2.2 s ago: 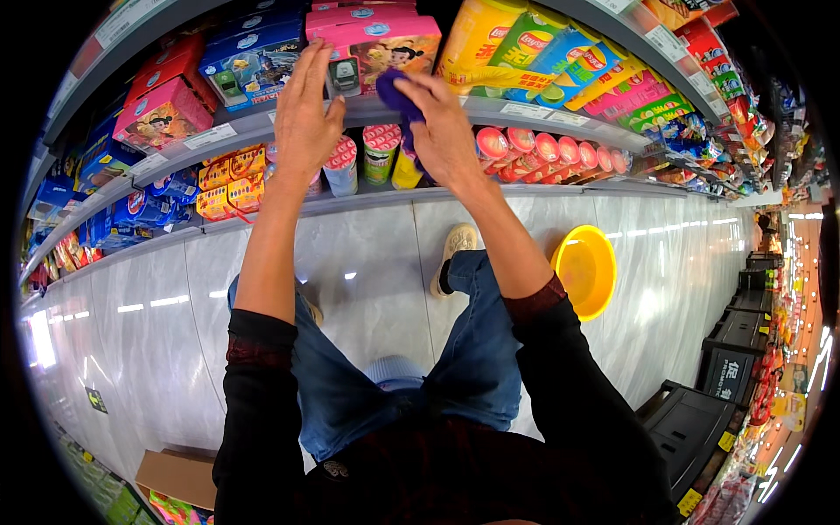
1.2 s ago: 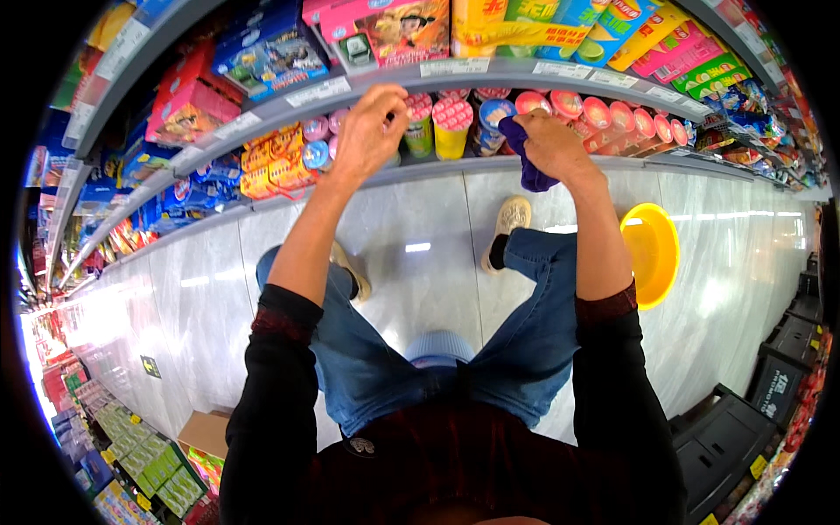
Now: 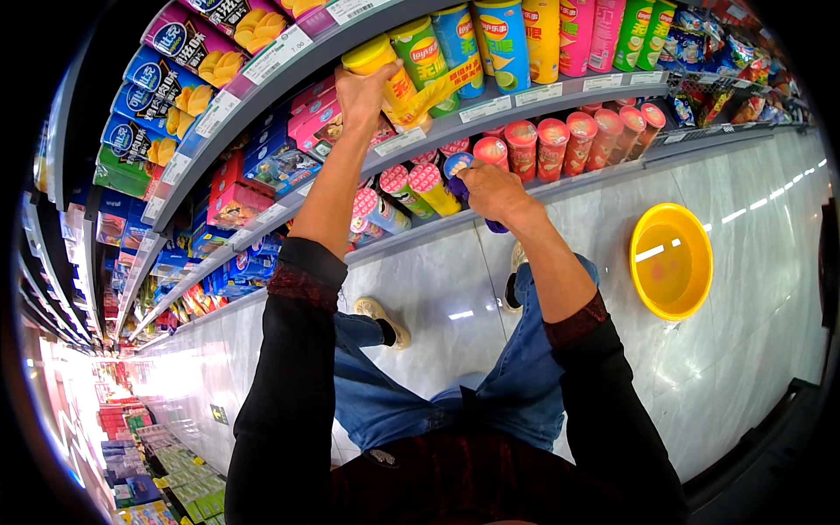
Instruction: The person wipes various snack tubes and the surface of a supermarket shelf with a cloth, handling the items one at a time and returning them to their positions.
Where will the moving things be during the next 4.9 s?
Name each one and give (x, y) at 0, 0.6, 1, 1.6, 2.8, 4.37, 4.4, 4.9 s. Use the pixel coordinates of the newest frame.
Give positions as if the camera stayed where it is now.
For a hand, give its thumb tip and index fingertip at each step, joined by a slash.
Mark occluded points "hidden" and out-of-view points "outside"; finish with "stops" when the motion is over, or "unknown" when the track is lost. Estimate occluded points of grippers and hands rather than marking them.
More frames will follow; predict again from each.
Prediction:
purple cloth: (472, 199) (481, 166) (486, 167) (506, 171) (291, 366) (304, 298) (310, 302) (362, 250)
three-pack of Lay's chip tubes: (423, 72) (413, 76) (419, 86) (372, 188) (394, 313) (363, 338) (357, 334) (378, 340)
left hand: (400, 64)/(375, 54) (393, 90)/(355, 73) (396, 100)/(357, 78) (349, 204)/(288, 171) (382, 360)/(330, 332) (297, 321)/(315, 295) (295, 321)/(313, 295) (333, 306)/(342, 293)
right hand: (476, 190)/(471, 182) (489, 166)/(480, 148) (496, 164)/(485, 144) (499, 136)/(495, 113) (327, 397)/(288, 381) (345, 333)/(306, 319) (349, 337)/(311, 326) (348, 297)/(329, 282)

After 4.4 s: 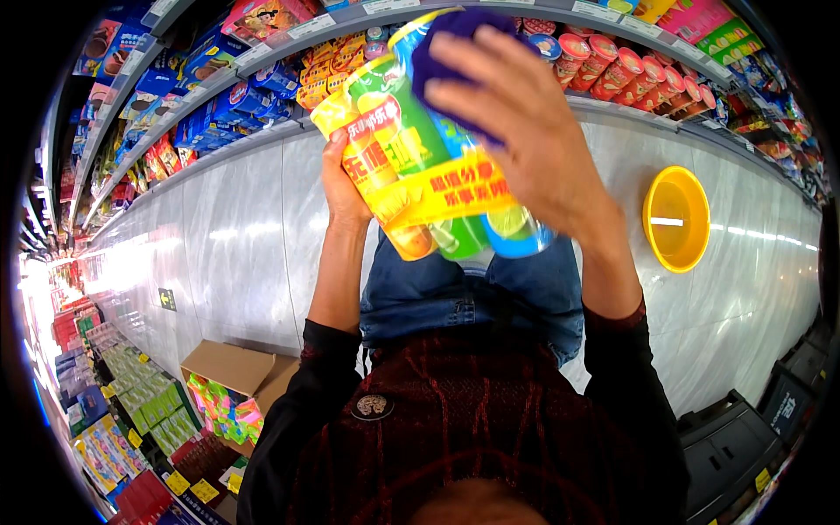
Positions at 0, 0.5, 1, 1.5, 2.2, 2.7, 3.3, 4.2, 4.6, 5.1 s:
purple cloth: (457, 63) (508, 48) (464, 71) (554, 96) (396, 146) (408, 77) (432, 90) (552, 179) (586, 159) (616, 141)
three-pack of Lay's chip tubes: (427, 157) (454, 169) (448, 165) (461, 140) (353, 169) (378, 182) (384, 176) (479, 124) (536, 94) (597, 31)
left hand: (339, 129)/(366, 106) (400, 118)/(408, 111) (385, 113)/(399, 106) (361, 108)/(399, 90) (372, 122)/(411, 111) (370, 134)/(407, 124) (379, 135)/(412, 130) (401, 59)/(432, 53) (475, 15)/(472, 18) outside
right hand: (486, 128)/(445, 93) (457, 98)/(437, 72) (447, 124)/(421, 102) (546, 99)/(529, 74) (387, 217)/(351, 189) (418, 117)/(401, 75) (432, 136)/(422, 94) (508, 227)/(551, 125) (517, 180)/(561, 120) (626, 83)/(625, 71)

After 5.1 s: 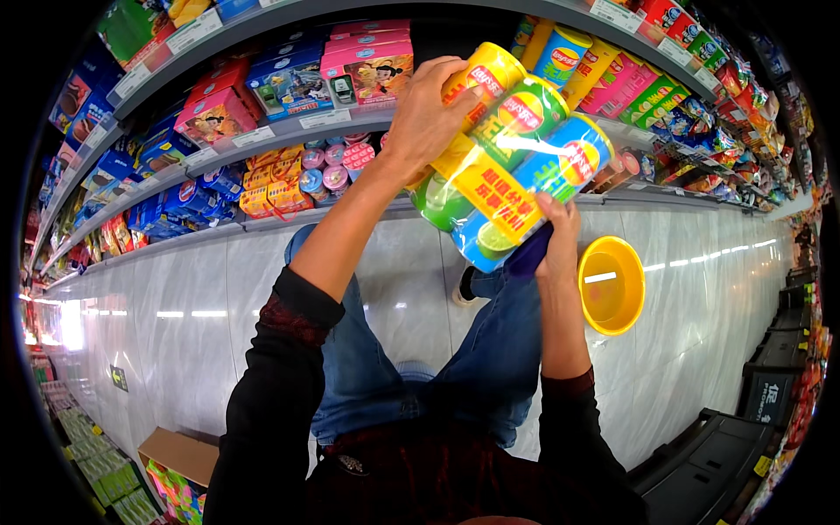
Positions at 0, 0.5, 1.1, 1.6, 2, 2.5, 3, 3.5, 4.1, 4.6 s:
purple cloth: (529, 252) (535, 151) (488, 92) (486, 93) (485, 94) (534, 142) (550, 138) (548, 121) (570, 149) (553, 165)
three-pack of Lay's chip tubes: (505, 157) (508, 75) (467, 46) (435, 48) stops
single blue Lay's chip tube: (560, 58) (560, 58) (560, 58) (560, 58) (560, 58) (560, 58) (549, 58) (520, 59) (513, 128) (530, 159)
left hand: (476, 90)/(462, 66) (406, 142)/(406, 122) (416, 151)/(424, 134) (420, 157)/(427, 143) (410, 155)/(417, 144) (492, 126)/(482, 101) (557, 70)/(537, 51) (521, 93)/(497, 57) (502, 153)/(498, 111) (503, 185)/(511, 139)
right hand: (537, 195)/(539, 177) (550, 91)/(550, 88) (482, 40)/(505, 39) (422, 63)/(459, 43) (483, 75)/(498, 63) (547, 119)/(549, 112) (567, 118)/(566, 112) (578, 112)/(569, 104) (568, 128)/(565, 103) (555, 126)/(552, 115)

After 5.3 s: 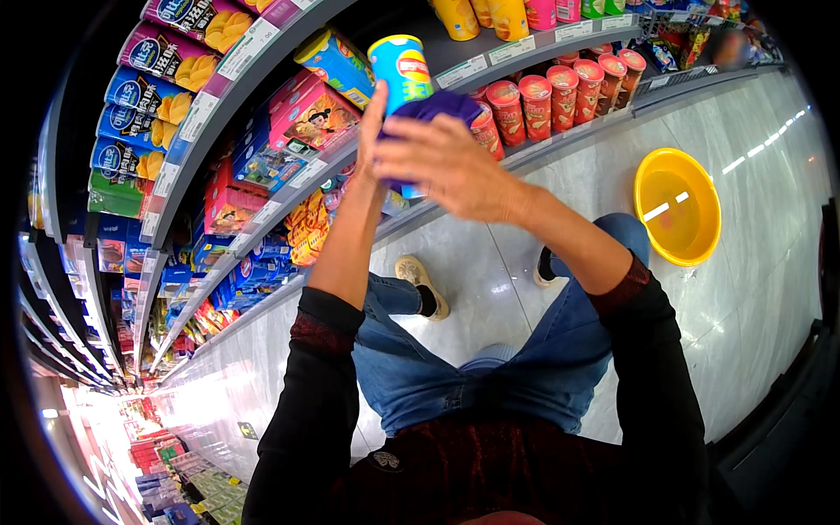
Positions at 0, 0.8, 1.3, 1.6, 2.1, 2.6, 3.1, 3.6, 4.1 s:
purple cloth: (430, 115) (420, 114) (432, 108) (402, 170) (414, 132) (463, 126) (484, 112) (493, 105) (469, 108)
single blue Lay's chip tube: (407, 105) (417, 156) (438, 161) (398, 130) (409, 140) (429, 169) (319, 143) (332, 131) (384, 120)
left hand: (378, 81)/(423, 86) (380, 119)/(423, 116) (401, 115)/(436, 117) (358, 95)/(418, 107) (372, 95)/(425, 101) (402, 112)/(450, 134) (271, 136)/(312, 111) (290, 115)/(332, 99) (352, 91)/(379, 83)
right hand: (417, 188)/(385, 165) (423, 146)/(407, 114) (433, 133)/(419, 100) (402, 243)/(366, 234) (420, 173)/(395, 143) (451, 105)/(442, 78) (494, 69)/(490, 60) (504, 64)/(495, 57) (477, 65)/(477, 53)

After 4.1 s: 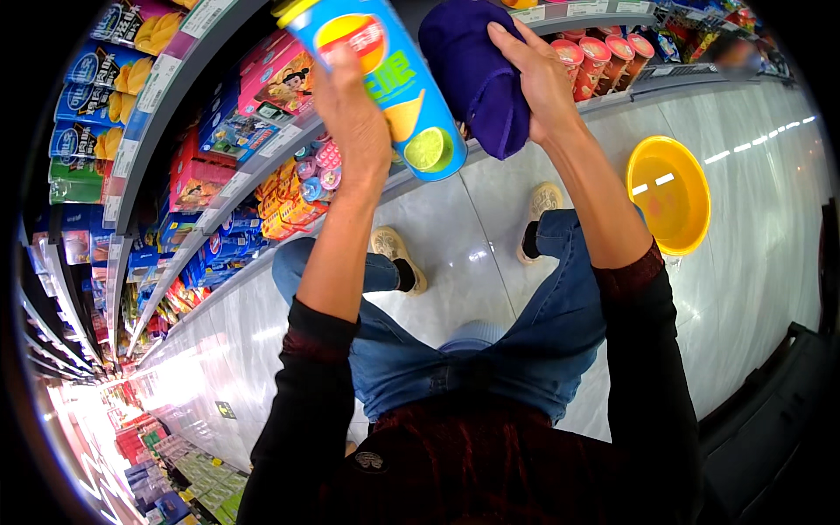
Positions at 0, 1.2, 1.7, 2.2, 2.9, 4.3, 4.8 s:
purple cloth: (475, 76) (438, 138) (515, 109) (504, 138) (521, 147) (460, 109) (401, 132)
single blue Lay's chip tube: (381, 81) (371, 96) (460, 158) (422, 195) (443, 199) (431, 140) (404, 141)
left hand: (342, 45)/(373, 39) (321, 55)/(361, 52) (434, 92)/(469, 111) (430, 126)/(442, 151) (461, 147)/(451, 157) (395, 108)/(420, 97) (369, 127)/(400, 119)
right hand: (493, 29)/(489, 17) (418, 121)/(402, 78) (490, 59)/(474, 49) (457, 92)/(441, 76) (462, 103)/(455, 89) (440, 81)/(434, 52) (390, 171)/(358, 144)

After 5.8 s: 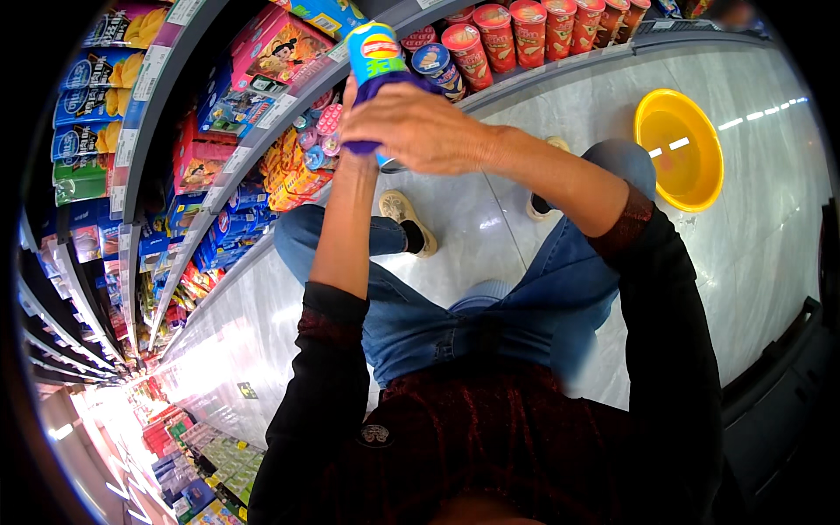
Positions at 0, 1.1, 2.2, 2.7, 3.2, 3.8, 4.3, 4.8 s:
purple cloth: (383, 92) (381, 83) (395, 61) (457, 46) (469, 111) outside (402, 10) outside
single blue Lay's chip tube: (378, 68) (382, 85) (398, 80) (419, 100) (415, 80) outside outside outside
left hand: (351, 78)/(391, 69) (352, 73)/(388, 65) (352, 58)/(384, 50) (370, 65)/(431, 67) (393, 54)/(381, 34) (427, 42)/(415, 28) (445, 66)/(446, 61) (443, 68)/(440, 69)
right hand: (381, 139)/(348, 124) (387, 118)/(355, 99) (401, 72)/(378, 47) (435, 18)/outside (403, 69)/(408, 53) outside outside outside

